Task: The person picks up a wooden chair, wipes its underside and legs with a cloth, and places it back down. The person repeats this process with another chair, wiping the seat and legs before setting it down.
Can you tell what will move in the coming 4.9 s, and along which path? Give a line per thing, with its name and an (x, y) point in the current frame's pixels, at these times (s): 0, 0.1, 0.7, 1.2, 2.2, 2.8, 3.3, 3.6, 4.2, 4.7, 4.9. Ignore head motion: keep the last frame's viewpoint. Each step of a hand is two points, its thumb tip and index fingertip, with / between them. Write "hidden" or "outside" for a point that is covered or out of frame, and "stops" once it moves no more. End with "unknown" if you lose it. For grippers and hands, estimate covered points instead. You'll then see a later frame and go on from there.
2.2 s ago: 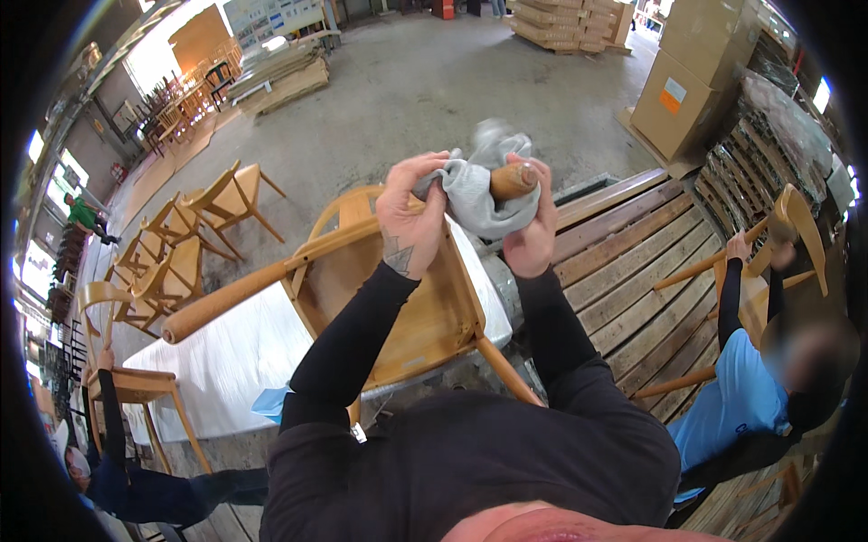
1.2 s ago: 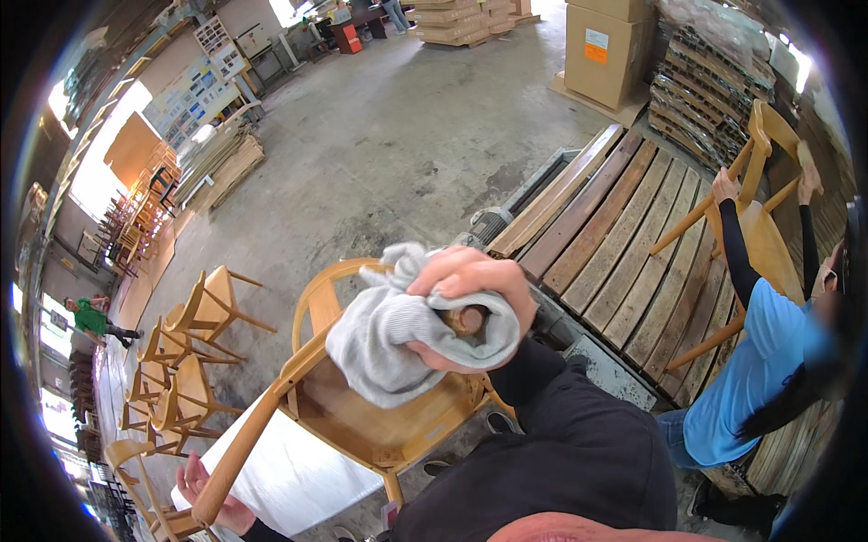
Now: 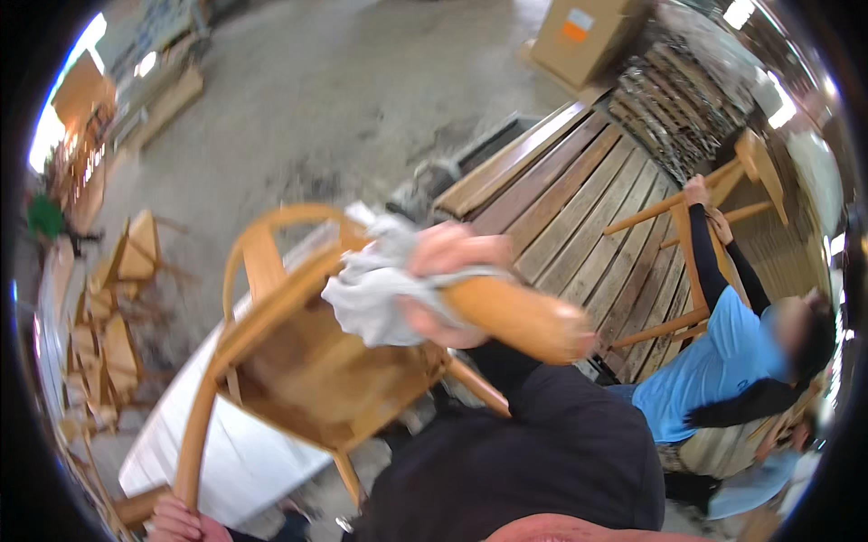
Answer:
wooden chair: (332, 369) (318, 361) (335, 352) (328, 363) (357, 482) (306, 451) (308, 427) (272, 386) (342, 486) (329, 387) (330, 409)
gray cloth: (380, 287) (389, 298) (364, 271) (343, 251) (269, 475) (193, 433) (199, 391) (189, 436) (246, 449) (359, 520) outside
left hand: outside/(178, 536) outside/(181, 541) (161, 541)/outside (159, 533)/(175, 536) unknown
right hand: (392, 304)/(428, 264) (412, 303)/(457, 263) (381, 258)/(410, 225) (340, 233)/(355, 210) (286, 454)/(261, 422) (200, 454)/(171, 435) (201, 414)/(181, 396) (191, 508)/(159, 495) (239, 420)/(224, 423) (365, 529)/(347, 522) outside

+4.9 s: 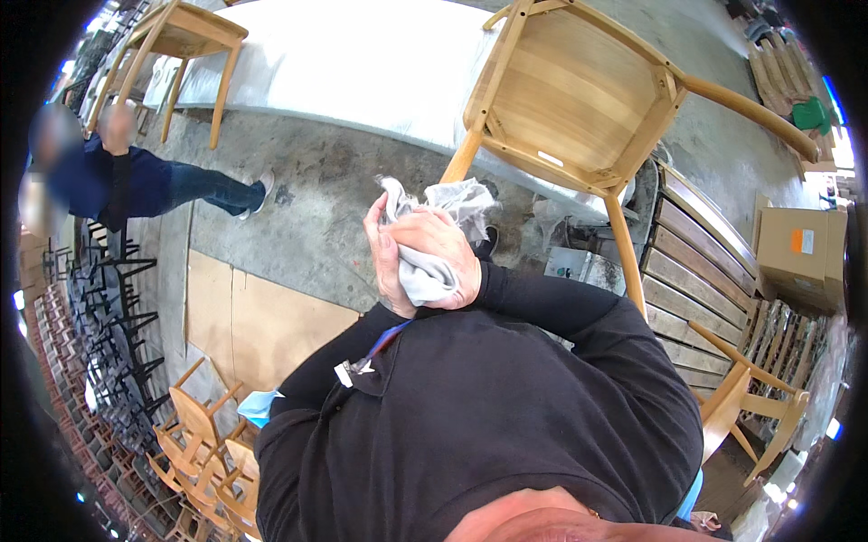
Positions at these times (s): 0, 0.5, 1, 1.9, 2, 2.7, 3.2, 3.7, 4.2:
wooden chair: (576, 95) (580, 92) (578, 94) (577, 89) (577, 88) (569, 104) (567, 98) (567, 95) (558, 100)
gray cloth: (434, 237) (439, 187) (480, 164) (459, 187) (448, 184) (453, 144) (451, 148) (412, 209) (455, 197)
left hand: (375, 236)/(387, 201) (397, 231)/(393, 198) (408, 233)/(405, 204) (419, 236)/(414, 202) (419, 237)/(414, 202) (420, 241)/(401, 192) (424, 242)/(414, 195) (416, 238)/(406, 193) (404, 178)/(431, 199)
right hand: (417, 279)/(397, 243) (431, 209)/(437, 181) (495, 136)/(474, 136) (481, 173)/(460, 169) (471, 164)/(444, 166) (458, 126)/(447, 126) (451, 132)/(447, 137) (409, 192)/(414, 188) (483, 177)/(460, 167)

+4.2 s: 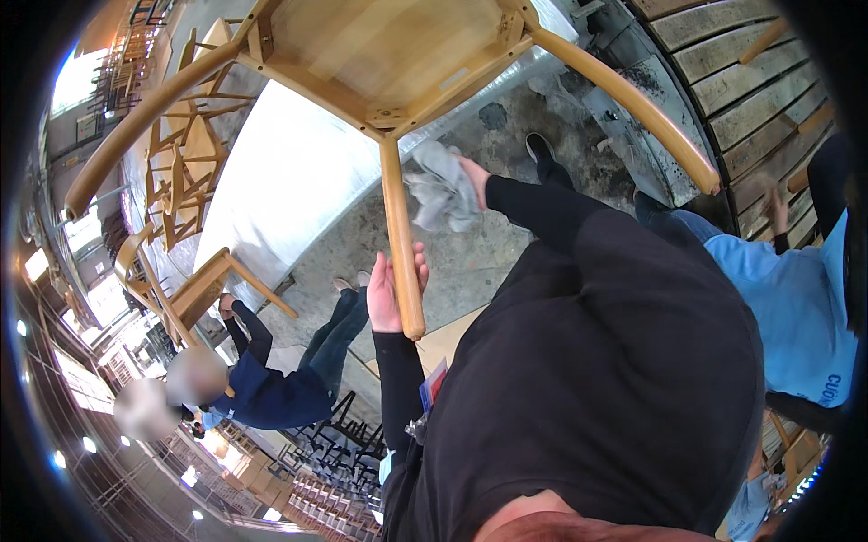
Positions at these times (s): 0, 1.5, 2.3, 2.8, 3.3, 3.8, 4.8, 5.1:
wooden chair: (387, 43) (389, 43) (374, 25) (385, 21) (397, 24) (388, 24) (378, 14) (386, 1)
gray cloth: (441, 190) (381, 159) (639, 116) (579, 79) (552, 64) (652, 145) (513, 27) outside
left hand: (373, 253)/(409, 237) (388, 303)/(357, 285) (424, 289)/(399, 262) (423, 297)/(409, 277) (422, 300)/(416, 285) (423, 297)/(416, 281) (418, 278)/(406, 268) (300, 137)/(272, 103)
right hand: (439, 151)/(417, 167) (367, 146)/(373, 154) (642, 143)/(651, 102) (569, 81)/(587, 65) (538, 63)/(555, 56) (635, 140)/(629, 107) (514, 31)/outside outside

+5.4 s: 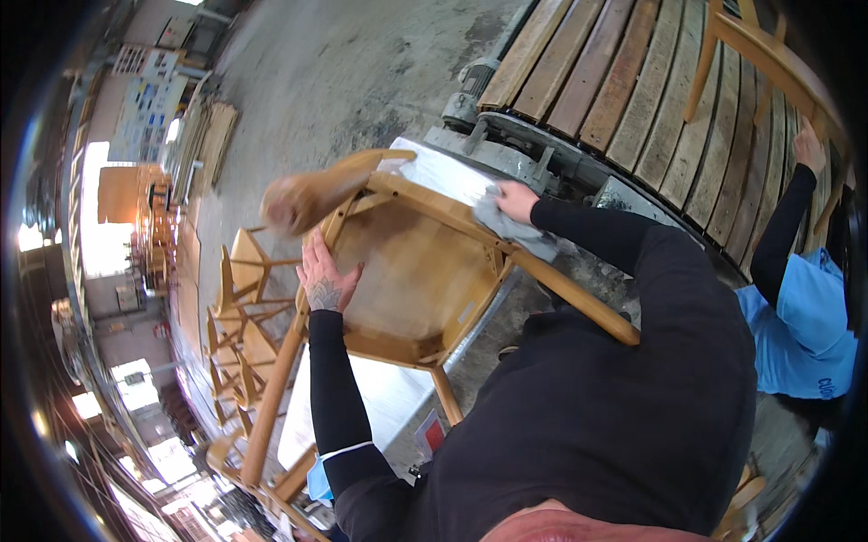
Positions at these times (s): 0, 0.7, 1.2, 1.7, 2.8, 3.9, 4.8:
wooden chair: (407, 271) (407, 273) (406, 273) (401, 271) (368, 343) (372, 316) (335, 303)
gray cloth: (505, 221) (462, 216) (493, 228) (492, 233) (357, 267) (477, 283) (370, 348)
left hand: (351, 262)/(320, 228) (343, 231)/(329, 207) (341, 235)/(330, 208) (344, 228)/(328, 208) (251, 441)/(249, 430) (243, 445)/(260, 443) (249, 451)/(256, 444)
right hand: (477, 199)/(477, 185) (459, 210)/(456, 209) (487, 224)/(488, 219) (488, 235)/(490, 216) (384, 287)/(361, 282) (495, 309)/(481, 300) (363, 336)/(352, 321)

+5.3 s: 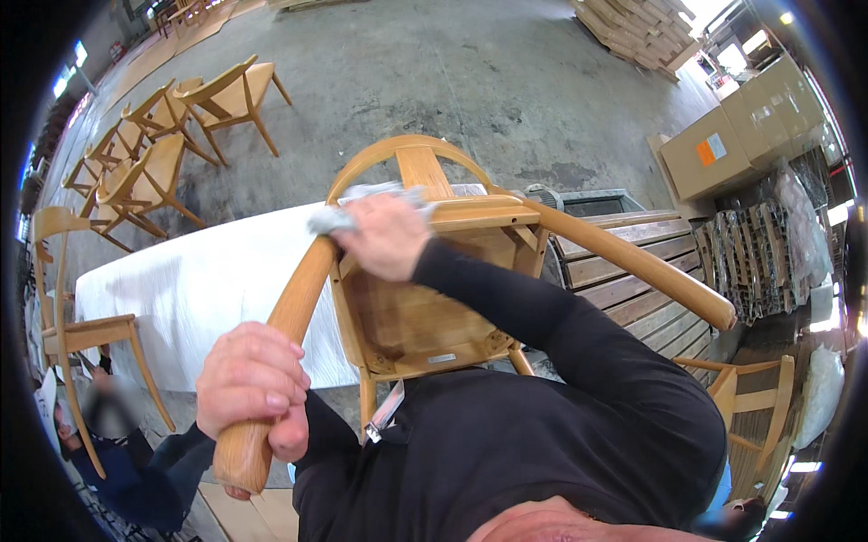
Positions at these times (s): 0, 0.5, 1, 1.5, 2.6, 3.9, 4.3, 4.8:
wooden chair: (427, 298) (417, 275) (415, 284) (400, 275) (415, 256) (381, 267) (400, 263) (423, 312)
gray cloth: (355, 210) (484, 193) (364, 199) (410, 198) (452, 139) (323, 221) (388, 135) (311, 209)
left hand: (309, 443)/(273, 402) (330, 457)/(283, 406) (337, 444)/(289, 402) (353, 454)/(302, 411) (301, 455)/(305, 434) (264, 453)/(282, 466) (292, 449)/(293, 435) (261, 399)/(253, 379)
right hand: (350, 229)/(364, 212) (454, 218)/(465, 199) (379, 208)/(380, 195) (415, 202)/(421, 184) (446, 141)/(452, 147) (315, 243)/(324, 234) (371, 152)/(379, 148) (317, 218)/(332, 205)

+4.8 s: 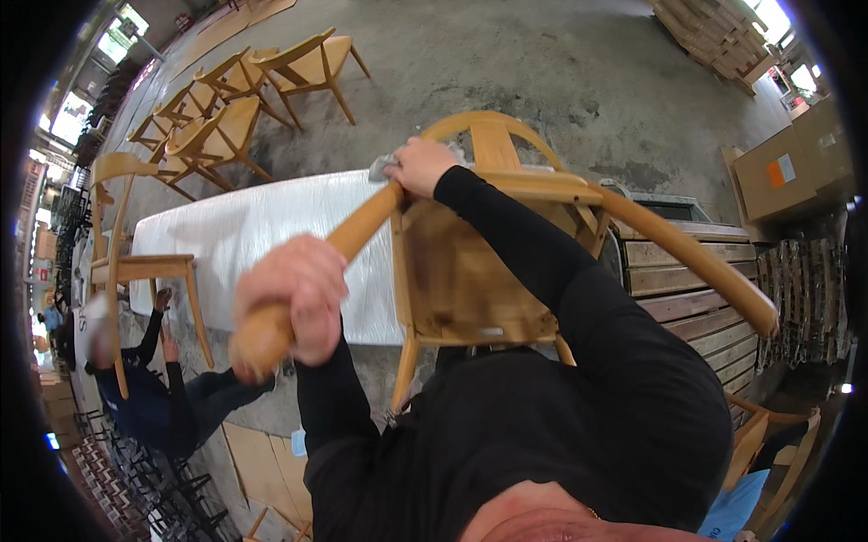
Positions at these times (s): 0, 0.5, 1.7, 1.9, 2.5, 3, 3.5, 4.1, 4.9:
wooden chair: (477, 271) (516, 288) (439, 336) (459, 296) (460, 299) (472, 296) (490, 273) (490, 272) (496, 246)
gray cloth: (384, 168) (422, 199) (374, 210) (404, 295) (416, 295) (421, 320) (401, 346) (497, 336) (500, 357)
left hand: (304, 303)/(301, 290) (296, 252)/(306, 252) (415, 454)/(409, 427) (418, 451)/(415, 425) (414, 448)/(418, 434) (405, 444)/(414, 441) (407, 452)/(411, 440) (406, 453)/(412, 440) (380, 320)/(382, 322)
right hand: (389, 177)/(404, 168) (399, 272)/(394, 267) (390, 219)/(397, 208) (411, 315)/(417, 304) (426, 307)/(437, 287) (420, 327)/(429, 313) (428, 334)/(417, 329) (514, 336)/(499, 318) (539, 336)/(527, 328)

